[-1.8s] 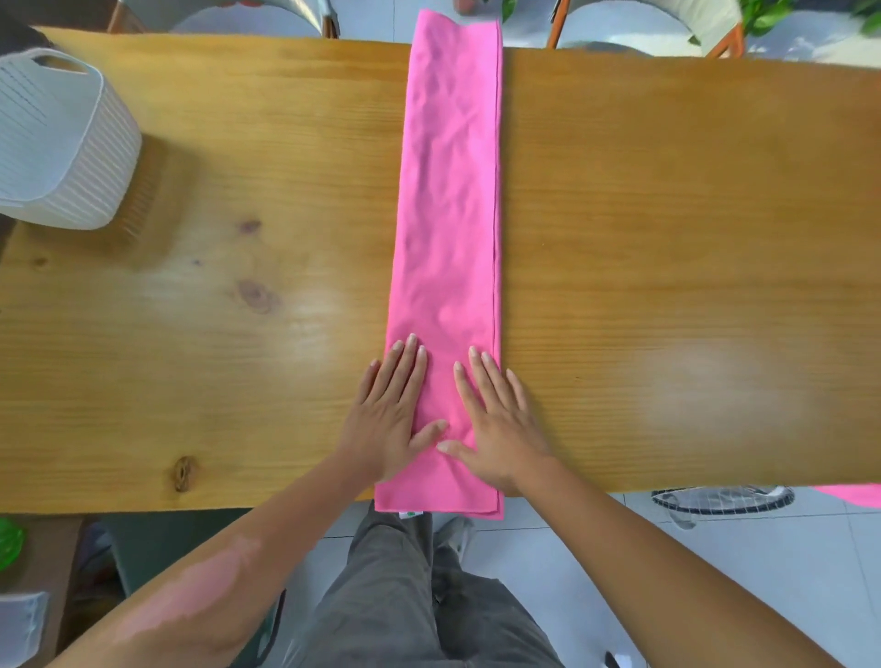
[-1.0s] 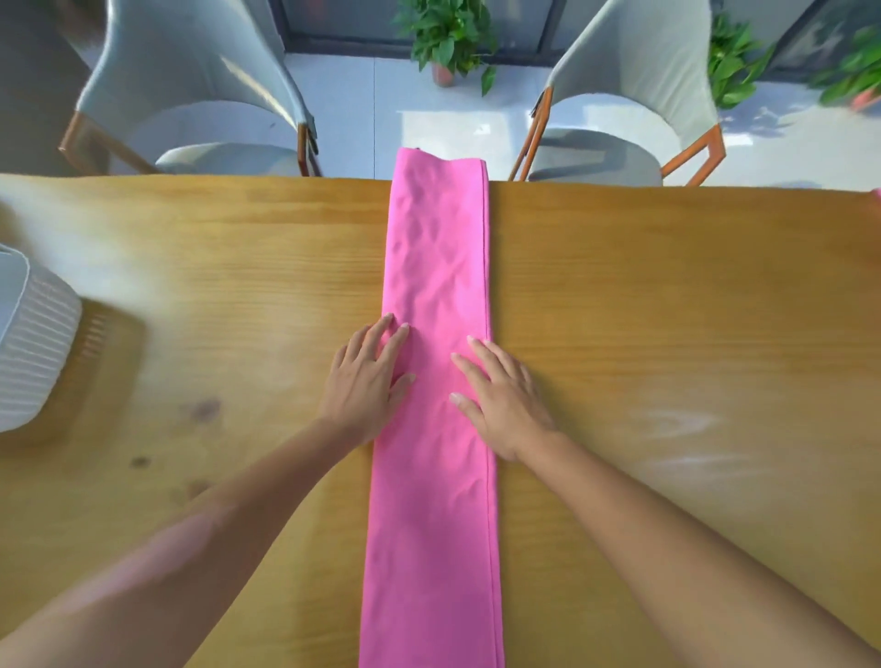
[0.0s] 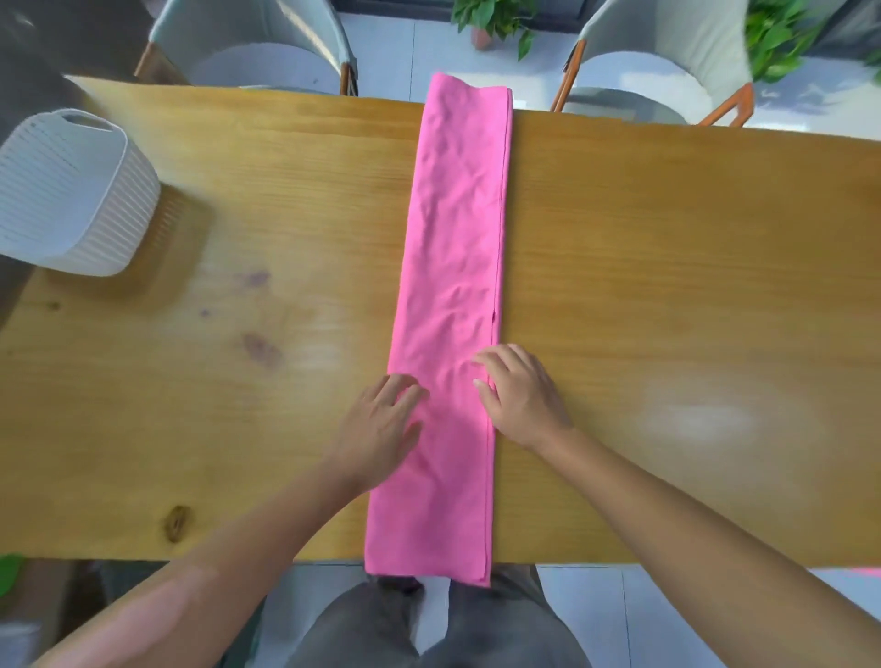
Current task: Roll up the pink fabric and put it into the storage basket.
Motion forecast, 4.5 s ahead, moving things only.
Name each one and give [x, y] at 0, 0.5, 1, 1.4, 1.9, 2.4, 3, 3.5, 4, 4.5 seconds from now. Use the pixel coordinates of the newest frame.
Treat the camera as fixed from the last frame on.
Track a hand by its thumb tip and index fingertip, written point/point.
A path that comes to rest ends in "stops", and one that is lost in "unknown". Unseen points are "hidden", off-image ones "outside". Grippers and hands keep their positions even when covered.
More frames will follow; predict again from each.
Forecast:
pink fabric: [446, 331] [443, 332] [440, 347] [437, 340] [439, 341] [443, 337] [445, 326] [446, 317] [447, 310] [449, 296]
left hand: [413, 428]/[419, 402] [377, 595]/[390, 543] [369, 563]/[388, 545] [376, 535]/[382, 532] [371, 533]/[386, 541] [372, 551]/[400, 534] [396, 510]/[409, 502] [391, 496]/[409, 489] [405, 499]/[408, 487] [406, 459]/[408, 461]
right hand: [480, 387]/[475, 366] [456, 603]/[463, 545] [485, 577]/[472, 548] [465, 546]/[472, 545] [473, 533]/[470, 531] [469, 564]/[451, 545] [467, 523]/[462, 505] [471, 502]/[458, 502] [479, 508]/[459, 484] [479, 467]/[466, 445]

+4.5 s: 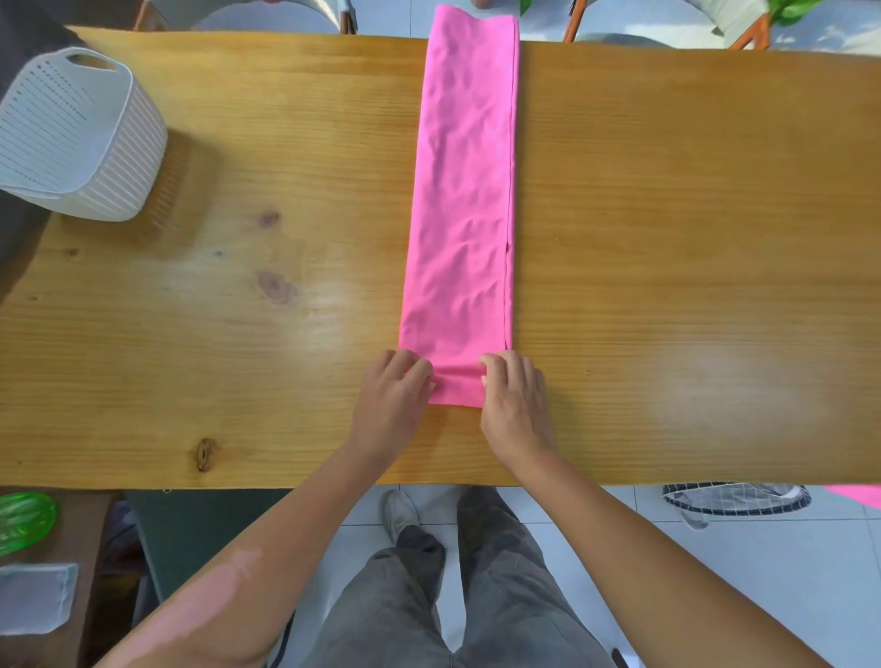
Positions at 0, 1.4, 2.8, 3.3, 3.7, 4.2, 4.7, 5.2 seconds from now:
pink fabric: [463, 218] [467, 204] [471, 166] [466, 150] [467, 136] [467, 134] [469, 112] [468, 100]
left hand: [425, 383]/[427, 384] [432, 354]/[441, 347] [440, 342]/[456, 290] [439, 284]/[454, 262] [431, 258]/[451, 247] [460, 260]/[457, 233] [473, 205]/[449, 201] [458, 171]/[446, 155]
right hand: [497, 391]/[484, 370] [493, 355]/[479, 349] [494, 296]/[500, 286] [491, 300]/[491, 271] [495, 256]/[493, 241] [492, 218]/[494, 202] [485, 209]/[491, 204] [492, 174]/[494, 182]

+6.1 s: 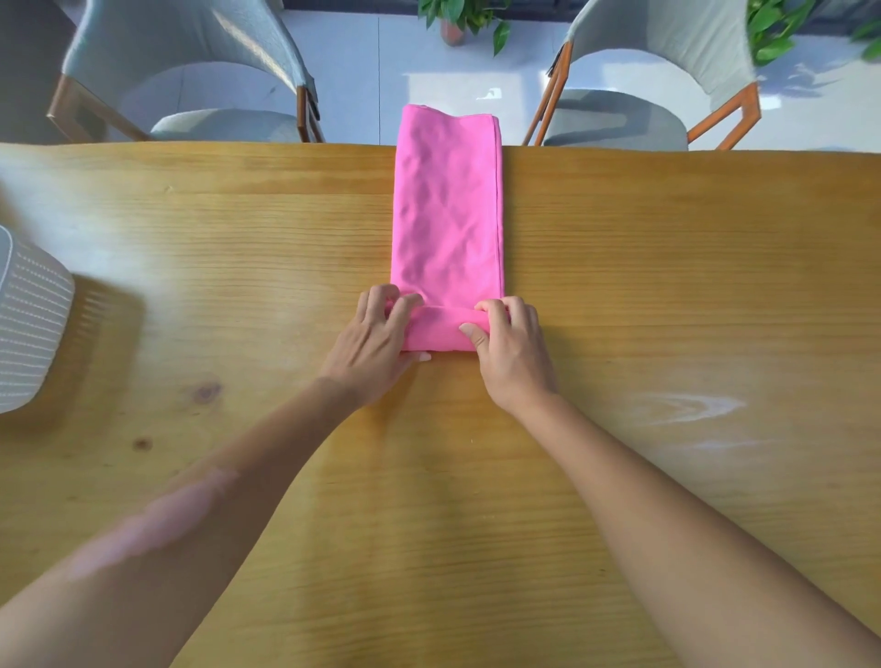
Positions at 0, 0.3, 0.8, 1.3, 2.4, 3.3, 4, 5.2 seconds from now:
pink fabric: [447, 237] [447, 272] [448, 350] [442, 330] [403, 294] [447, 309] [456, 304] [468, 279]
left hand: [430, 356]/[413, 300] [431, 397]/[393, 340] [435, 444]/[400, 423] [442, 391]/[419, 373] [437, 355]/[396, 341] [416, 389]/[425, 328] [427, 350]/[452, 312] [436, 259]/[411, 253]
right hand: [466, 324]/[484, 310] [453, 374]/[488, 336] [486, 435]/[513, 403] [479, 375]/[508, 366] [422, 329]/[438, 299] [446, 349]/[463, 328] [459, 333]/[475, 302] [485, 327]/[521, 259]

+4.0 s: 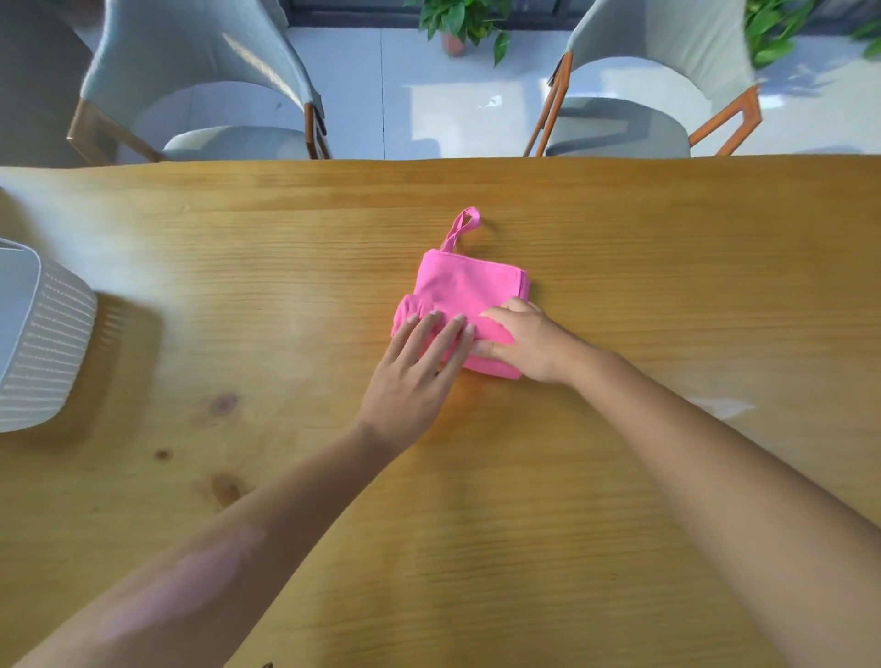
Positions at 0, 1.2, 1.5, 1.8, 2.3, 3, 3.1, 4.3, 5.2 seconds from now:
pink fabric: [464, 314] [475, 289] [471, 302] [469, 299] [470, 290] [480, 287] [479, 286] [479, 261] [498, 287]
left hand: [437, 359]/[460, 322] [444, 270]/[419, 265] [443, 332]/[440, 291] [456, 325]/[427, 284] [458, 291]/[423, 275] [459, 262]/[422, 284] [454, 259]/[423, 283] [477, 293]/[444, 247] [477, 338]/[461, 283]
right hand: [468, 343]/[483, 311] [493, 335]/[527, 268] [489, 364]/[504, 303] [490, 312]/[509, 298] [493, 295]/[515, 273] [497, 317]/[523, 279] [498, 308]/[518, 264] [458, 214]/[442, 219] [490, 245]/[470, 217]

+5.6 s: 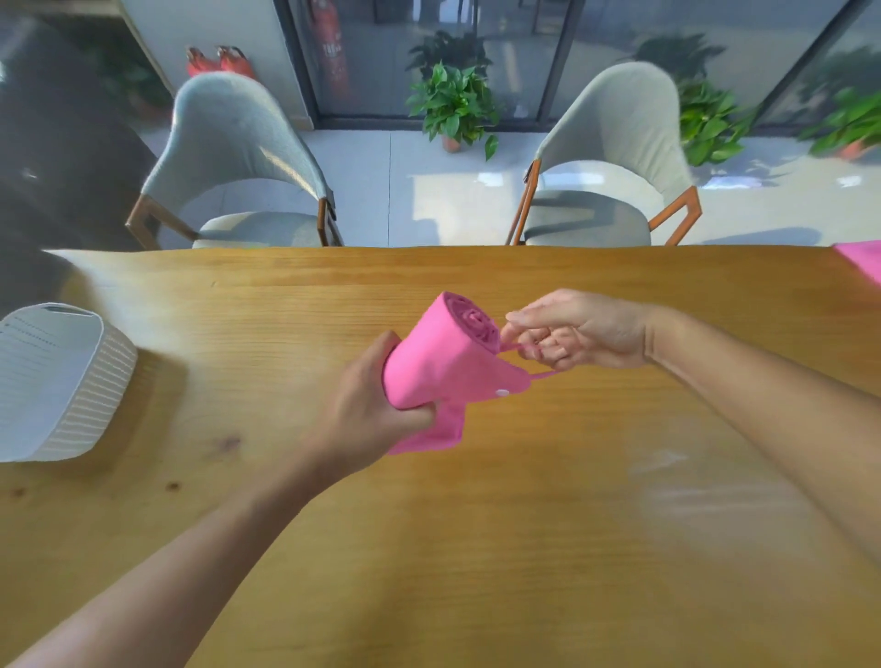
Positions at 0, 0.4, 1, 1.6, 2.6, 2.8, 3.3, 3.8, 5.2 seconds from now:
pink fabric: [443, 369] [492, 459] [542, 528] [515, 582] outside outside outside outside outside
left hand: [433, 413]/[409, 381] [503, 492]/[470, 395] [621, 499]/[497, 395] [593, 596]/[547, 438] outside outside outside/[658, 630] outside/[655, 661] outside/[634, 576]
right hand: [505, 329]/[495, 353] [534, 439]/[506, 392] [638, 442]/[576, 413] [827, 576]/[681, 288] outside/[442, 378] outside/[478, 402] outside/[583, 362] [698, 527]/[662, 361] outside/[640, 586]

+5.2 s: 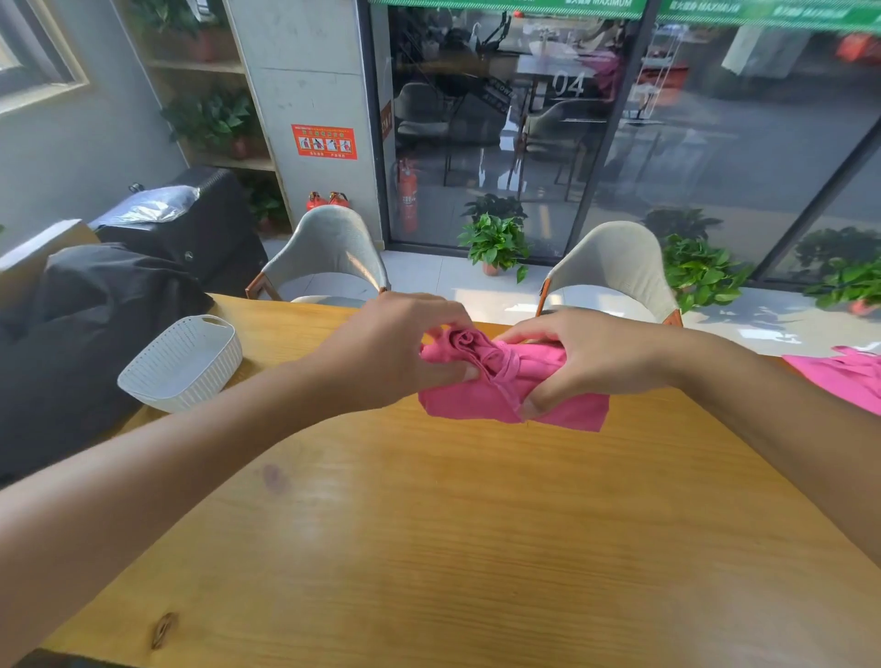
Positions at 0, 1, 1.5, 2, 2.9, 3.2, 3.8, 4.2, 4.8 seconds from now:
pink fabric: [512, 384] [475, 362] [311, 326] [180, 315] [109, 325] [109, 309] [169, 337] [217, 365] [218, 376]
left hand: [477, 367]/[475, 338] [416, 318]/[404, 340] [238, 301]/[252, 296] [154, 336]/[155, 290] [84, 343]/[89, 291] [95, 321]/[77, 294] [175, 342]/[145, 353] [192, 364]/[201, 378] [222, 370]/[220, 364]
right hand: [521, 416]/[484, 358] [482, 383]/[459, 334] [328, 337]/[303, 290] [195, 319]/[181, 289] [100, 313]/[116, 308] [137, 284]/[150, 289] [200, 343]/[204, 345] [216, 358]/[234, 351] [230, 358]/[245, 351]

